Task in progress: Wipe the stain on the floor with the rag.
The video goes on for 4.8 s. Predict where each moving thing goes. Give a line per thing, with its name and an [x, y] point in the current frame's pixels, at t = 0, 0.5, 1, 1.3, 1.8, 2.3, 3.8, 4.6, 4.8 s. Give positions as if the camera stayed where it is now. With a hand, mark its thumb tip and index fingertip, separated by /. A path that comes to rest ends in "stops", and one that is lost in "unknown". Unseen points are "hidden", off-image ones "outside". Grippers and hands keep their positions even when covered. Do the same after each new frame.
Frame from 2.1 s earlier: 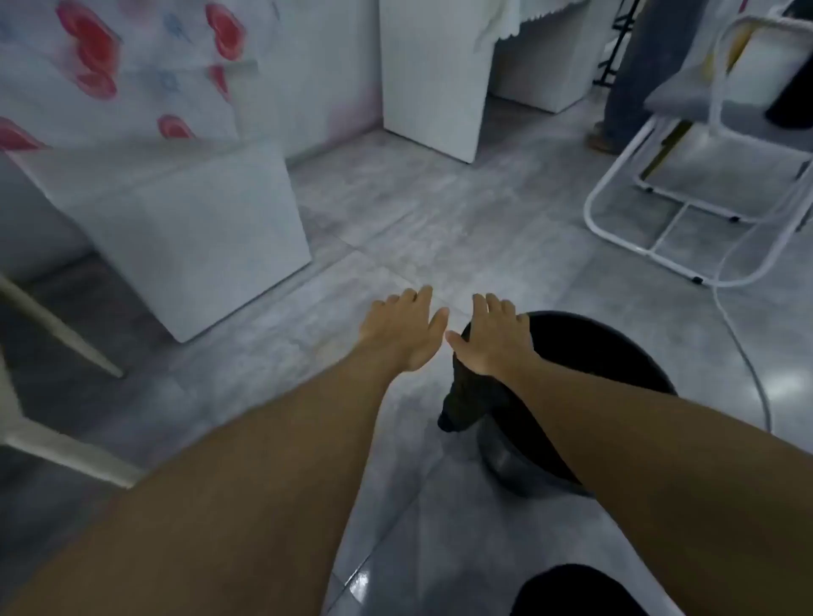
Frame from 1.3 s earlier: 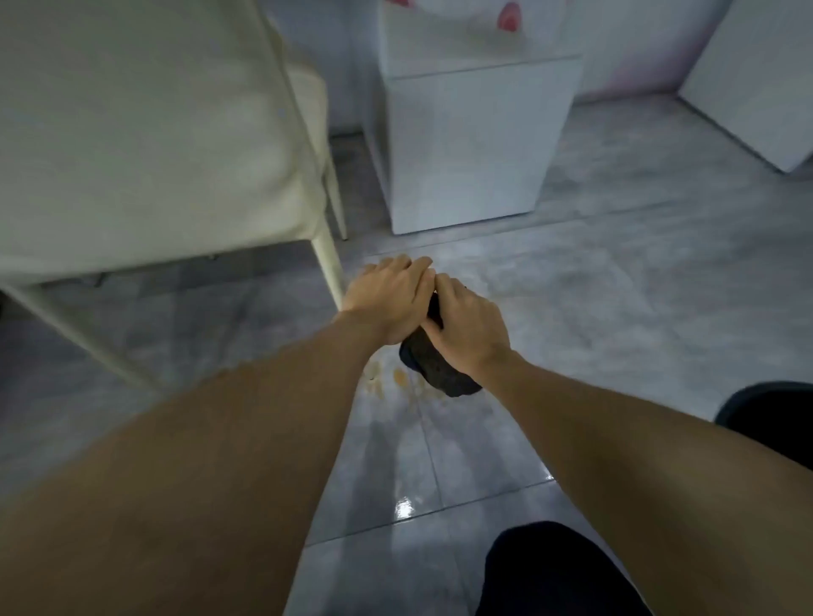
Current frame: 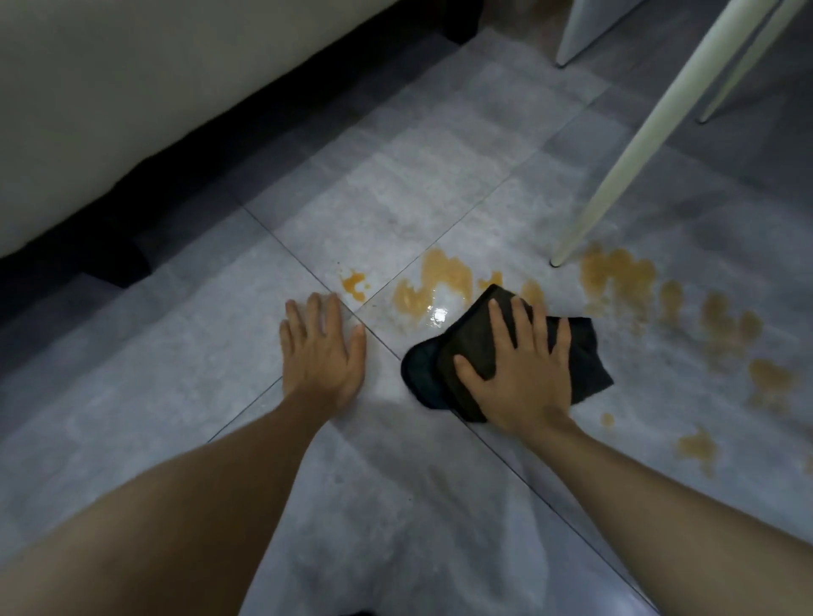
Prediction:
dark cleaning rag: [506, 356] [472, 286] [394, 260] [414, 254] [422, 284] [453, 350] [630, 377] [715, 286] [645, 293]
left hand: [359, 324]/[331, 294] [354, 308]/[323, 280] [361, 305]/[311, 279] [364, 307]/[315, 279] [362, 308]/[331, 276] [359, 307]/[336, 277] [538, 316]/[538, 280] [562, 303]/[544, 263] [564, 301]/[544, 259]
right hand: [462, 351]/[500, 304] [420, 285]/[456, 243] [346, 265]/[363, 222] [370, 260]/[388, 220] [376, 291]/[394, 245] [412, 359]/[422, 306] [568, 358]/[605, 316] [662, 260]/[708, 240] [594, 278]/[621, 245]

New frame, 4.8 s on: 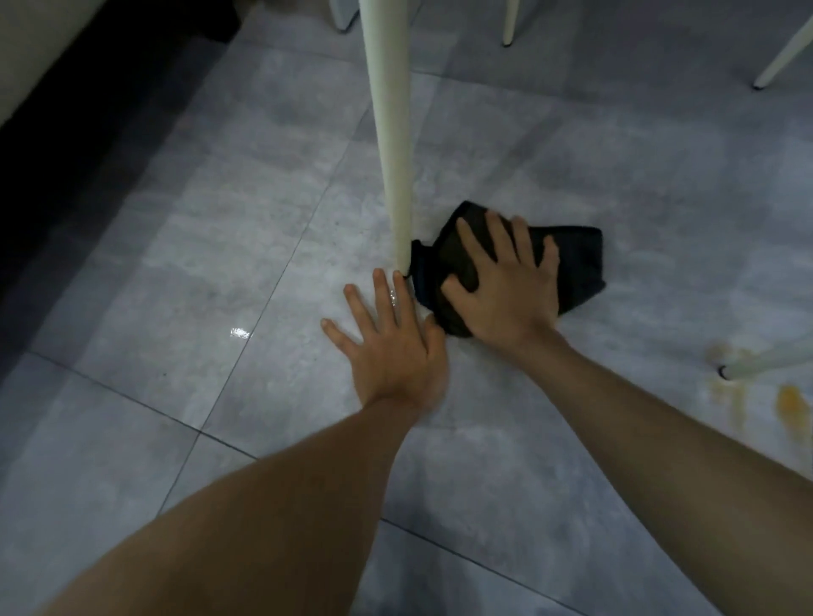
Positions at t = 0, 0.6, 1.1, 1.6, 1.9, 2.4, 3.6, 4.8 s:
dark cleaning rag: [506, 269] [467, 189] [530, 292] [631, 311] [626, 404] [671, 423] outside outside
left hand: [426, 314]/[392, 273] [428, 314]/[392, 274] [428, 313]/[391, 274] [435, 314]/[393, 279] [437, 321]/[411, 308] [520, 396]/[509, 342] [695, 382]/[668, 321] [722, 411]/[684, 370]
right hand: [448, 275]/[465, 223] [405, 193]/[437, 148] [471, 302]/[492, 246] [572, 311]/[602, 256] [566, 406]/[582, 337] [611, 417]/[639, 355] outside outside

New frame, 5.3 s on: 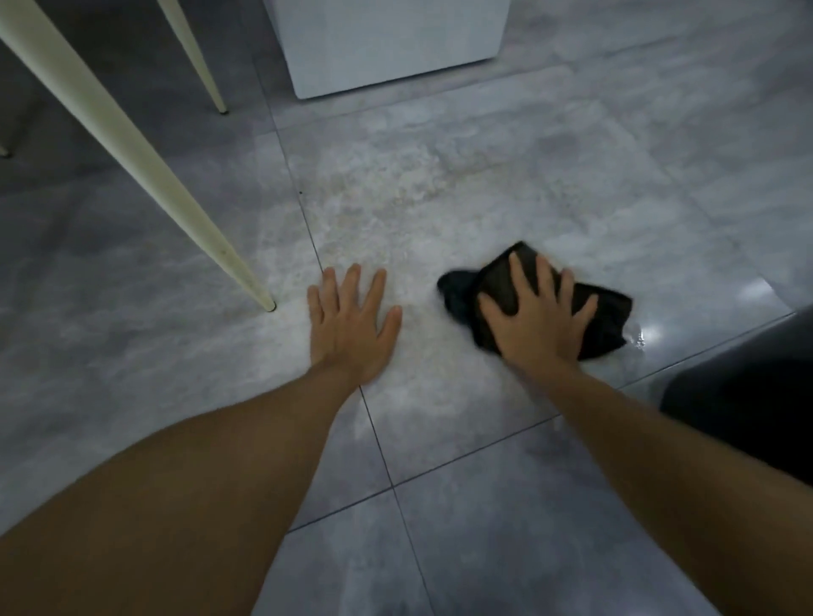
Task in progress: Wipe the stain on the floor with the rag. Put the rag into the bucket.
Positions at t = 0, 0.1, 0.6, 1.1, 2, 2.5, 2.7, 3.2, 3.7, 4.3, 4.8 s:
dark cleaning rag: [533, 302] [524, 279] [473, 241] [417, 255] [434, 356] [304, 429] [301, 461] [262, 474] [314, 440] [554, 314] outside
left hand: [396, 306]/[377, 268] [396, 306]/[374, 267] [388, 304]/[356, 265] [378, 308]/[352, 269] [325, 355]/[319, 329] [177, 431]/[166, 386] [160, 444]/[151, 402] [180, 436]/[180, 413] [318, 416]/[301, 384] [552, 280]/[533, 247] outside
right hand: [481, 295]/[513, 258] [468, 267]/[503, 235] [421, 237]/[450, 204] [372, 260]/[386, 221] [381, 372]/[396, 316] [250, 470]/[246, 402] [264, 507]/[241, 439] [237, 464]/[256, 390] [332, 403]/[351, 366] [597, 272]/[640, 238] outside

